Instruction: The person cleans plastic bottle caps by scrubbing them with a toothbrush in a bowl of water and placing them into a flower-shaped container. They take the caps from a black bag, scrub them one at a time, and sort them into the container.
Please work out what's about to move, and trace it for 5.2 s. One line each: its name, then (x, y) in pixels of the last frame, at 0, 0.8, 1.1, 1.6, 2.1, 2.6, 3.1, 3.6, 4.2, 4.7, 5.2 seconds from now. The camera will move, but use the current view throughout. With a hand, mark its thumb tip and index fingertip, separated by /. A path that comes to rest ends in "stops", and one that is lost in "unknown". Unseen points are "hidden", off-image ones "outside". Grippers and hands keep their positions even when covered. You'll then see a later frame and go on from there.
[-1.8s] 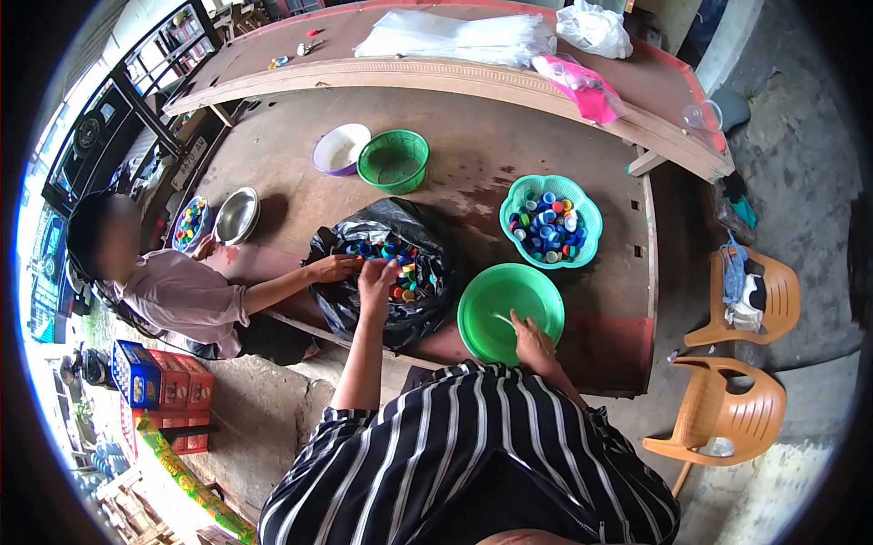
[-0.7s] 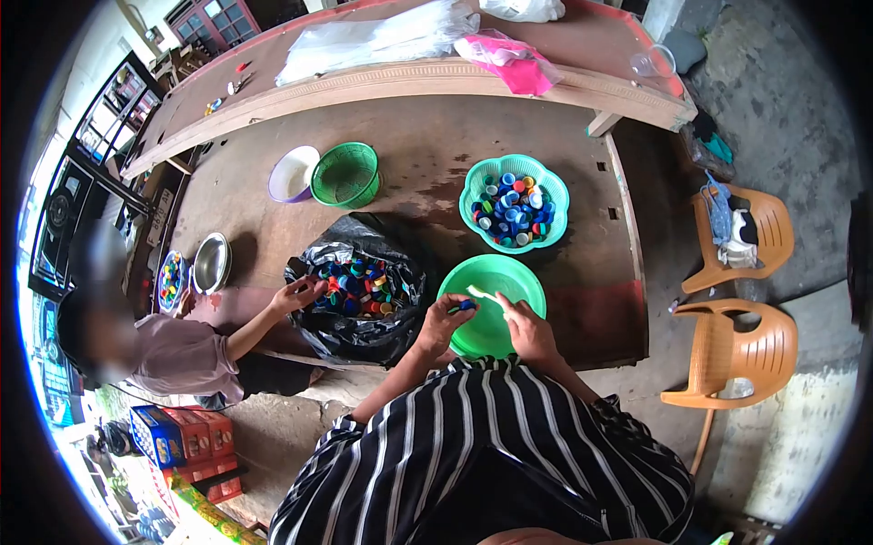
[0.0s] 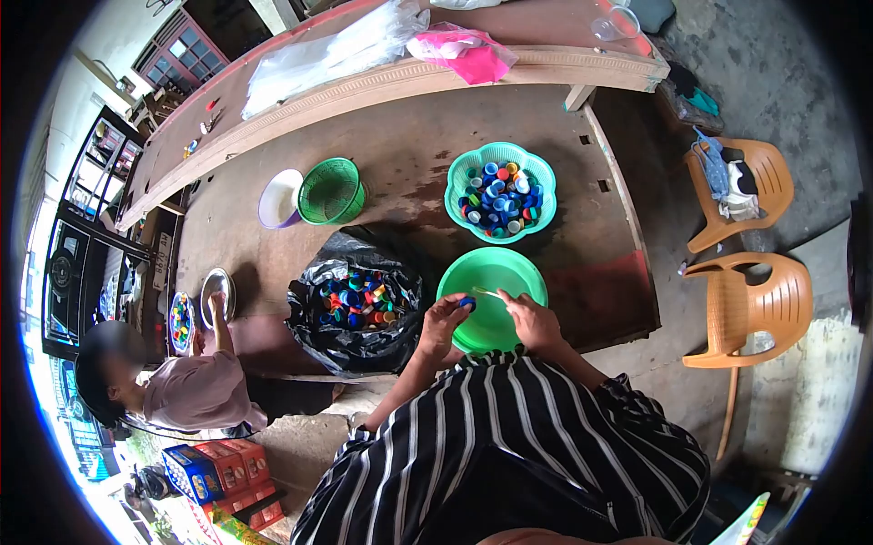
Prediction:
white and green toothbrush: (494, 294) (487, 295) (492, 296) (482, 297) (500, 305) (476, 303) (477, 305) (485, 289) (495, 302) (523, 283) (525, 278)
blue bottle cap: (467, 302) (465, 306) (462, 305) (468, 304) (467, 305) (463, 306) (462, 307) (456, 295) (471, 300) (486, 282) hidden
left hand: (466, 306)/(465, 294) (465, 306)/(461, 299) (462, 306)/(461, 297) (464, 303)/(462, 295) (463, 306)/(461, 298) (461, 304)/(461, 296) (457, 304)/(457, 296) (446, 290)/(456, 286) (461, 289)/(470, 289) (490, 290)/(488, 272) (422, 253)/(418, 242)
right hand: (513, 311)/(501, 286) (509, 310)/(495, 289) (512, 306)/(495, 287) (507, 313)/(492, 289) (518, 307)/(501, 289) (506, 318)/(488, 293) (506, 318)/(487, 294) (507, 309)/(496, 280) (511, 316)/(497, 292) (540, 302)/(531, 280) (542, 295)/(532, 275)

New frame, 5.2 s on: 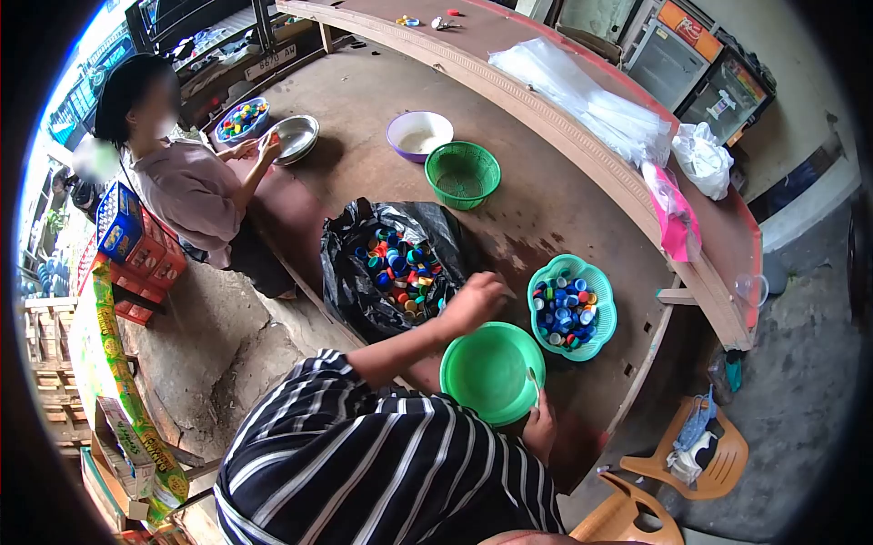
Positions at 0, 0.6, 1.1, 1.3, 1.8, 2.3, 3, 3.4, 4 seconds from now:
white and green toothbrush: (535, 383) (486, 379) (489, 372) (503, 373) (507, 371) (507, 368) (490, 371) (505, 370) (500, 372)
left hand: (499, 299)/(506, 289) (404, 264)/(402, 253) (479, 340)/(489, 340) (482, 341)/(491, 342) (483, 350)/(492, 348) (484, 366)/(489, 358) (486, 345)/(497, 358) (485, 349)/(495, 360) (482, 347)/(487, 364)
right hand: (534, 405)/(542, 385) (490, 391)/(489, 370) (494, 397)/(503, 374) (505, 401)/(519, 376) (511, 395)/(519, 373) (507, 392)/(517, 370) (493, 399)/(510, 375) (500, 396)/(515, 375) (500, 393)/(512, 371)

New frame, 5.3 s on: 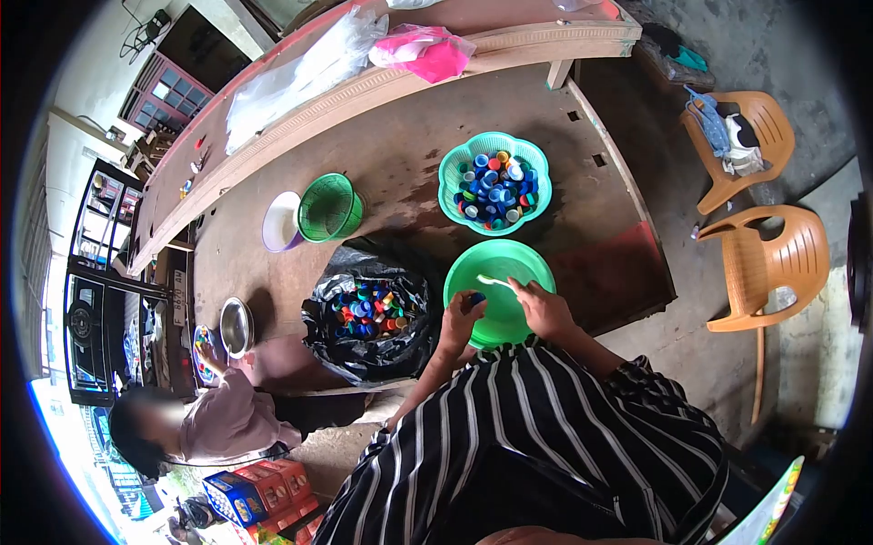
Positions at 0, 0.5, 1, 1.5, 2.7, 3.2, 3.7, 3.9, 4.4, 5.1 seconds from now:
white and green toothbrush: (498, 283) (497, 285) (503, 286) (523, 261) (498, 301) (484, 299) (484, 293) (494, 281) (486, 293) (493, 294)
dark blue bottle cap: (475, 300) (476, 299) (478, 297) (480, 229) hidden hidden hidden hidden hidden hidden
orange-red bottle cap: hidden hidden hidden hidden (381, 322) (464, 302) (465, 298) (466, 295) (471, 296) (474, 296)
left hand: (482, 298)/(477, 289) (484, 300)/(477, 287) (480, 298)/(478, 284) (482, 240)/(477, 222) (385, 317)/(380, 312) (465, 305)/(462, 291) (463, 300)/(468, 291) (460, 298)/(466, 291) (459, 294)/(470, 291) (468, 298)/(471, 291)
right hand: (525, 301)/(515, 276) (520, 300)/(508, 275) (526, 302)/(514, 277) (540, 279)/(534, 257) (514, 309)/(504, 290) (508, 312)/(493, 291) (509, 302)/(493, 282) (515, 296)/(503, 274) (509, 309)/(496, 285) (518, 311)/(506, 284)

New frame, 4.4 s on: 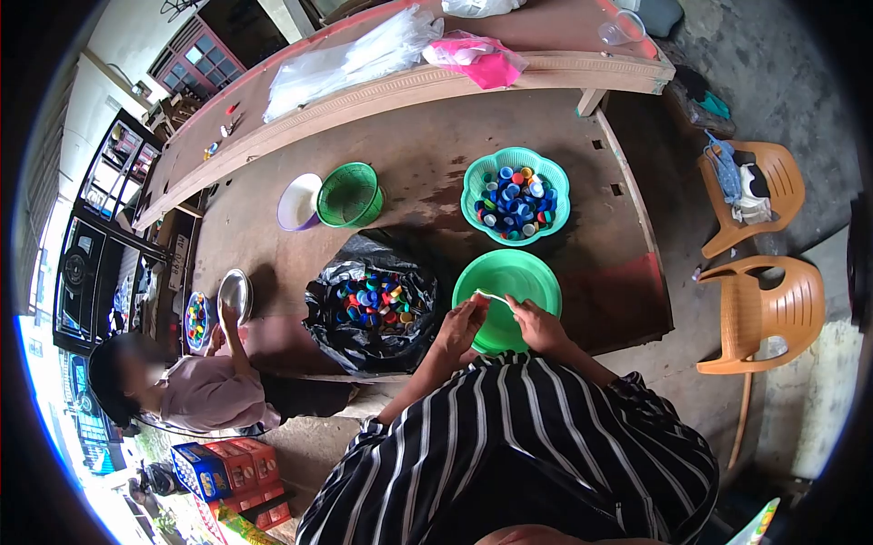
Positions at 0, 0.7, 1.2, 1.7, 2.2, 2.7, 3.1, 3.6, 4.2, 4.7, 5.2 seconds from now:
white and green toothbrush: (496, 298) (503, 301) (509, 301) (504, 296) (511, 297) (503, 295) (495, 297) (516, 284) (532, 279) (508, 313) (496, 296)
left hand: (469, 297)/(480, 295) (477, 302)/(481, 295) (476, 300)/(480, 296) (477, 298)/(479, 294) (477, 299)/(478, 295) (479, 302)/(479, 296) (472, 295)/(479, 290) (490, 302)/(489, 299) (477, 246)/(472, 234) (393, 323)/(390, 315) (460, 295)/(456, 293)
right hand: (516, 316)/(507, 291) (524, 320)/(517, 293) (529, 310)/(518, 287) (524, 313)/(515, 289) (525, 306)/(522, 291) (526, 310)/(514, 289) (516, 314)/(508, 288) (534, 302)/(529, 278) (548, 297)/(541, 276) (523, 317)/(511, 300) (518, 314)/(508, 290)

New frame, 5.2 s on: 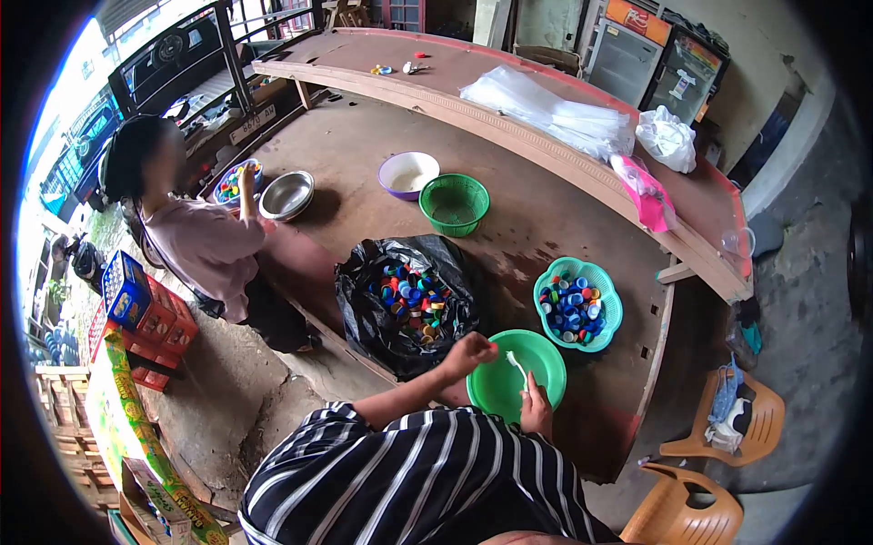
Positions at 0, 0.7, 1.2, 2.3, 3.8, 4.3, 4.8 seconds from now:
white and green toothbrush: (520, 368) (531, 377) (524, 374) (523, 373) (549, 373) (529, 385) (518, 383)
red bottle cap: (491, 350) (502, 368) (511, 366) (502, 361) (569, 313) hidden hidden
left hand: (494, 347)/(490, 343) (506, 363)/(508, 354) (509, 356)/(513, 360) (504, 355)/(503, 354) (572, 326)/(578, 297) (458, 321)/(463, 310) (410, 333)/(411, 328)
right hand: (526, 392)/(532, 369) (534, 396)/(539, 373) (526, 396)/(530, 374) (528, 392)/(532, 373) (554, 392)/(558, 375) (536, 401)/(540, 385) (525, 398)/(528, 383)

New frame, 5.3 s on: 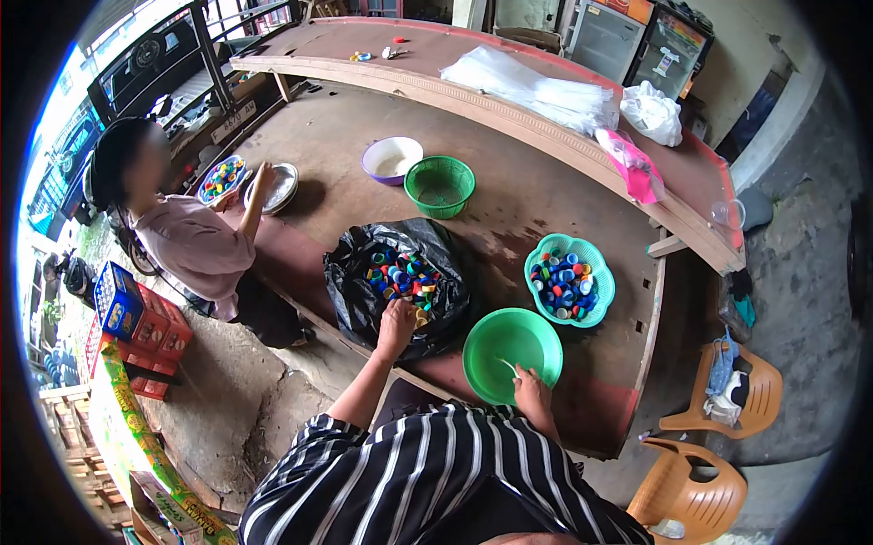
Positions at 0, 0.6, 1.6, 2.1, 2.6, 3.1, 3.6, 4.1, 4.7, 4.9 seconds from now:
white and green toothbrush: (511, 367) (504, 359) (501, 335) (432, 304) (430, 305) (446, 318) (505, 336) (526, 357) (531, 353) (523, 357)
gold bottle cap: hidden (417, 321) (440, 314) (415, 286) (417, 289) (427, 301) (479, 322) (503, 341) (492, 346) (482, 343)
left hand: (413, 305)/(409, 303) (418, 323)/(409, 314) (442, 313)/(446, 310) (416, 281)/(423, 282) (417, 286)/(425, 289) (426, 295)/(434, 298) (481, 315)/(485, 315) (502, 334)/(508, 335) (506, 346)/(504, 341) (498, 347)/(496, 338)
right hand: (516, 377)/(519, 364) (510, 368)/(511, 355) (499, 351)/(508, 338) (432, 326)/(443, 309) (427, 328)/(439, 313) (440, 340)/(453, 324) (503, 357)/(511, 343) (540, 372)/(538, 353) (544, 375)/(543, 352) (536, 369)/(534, 347)

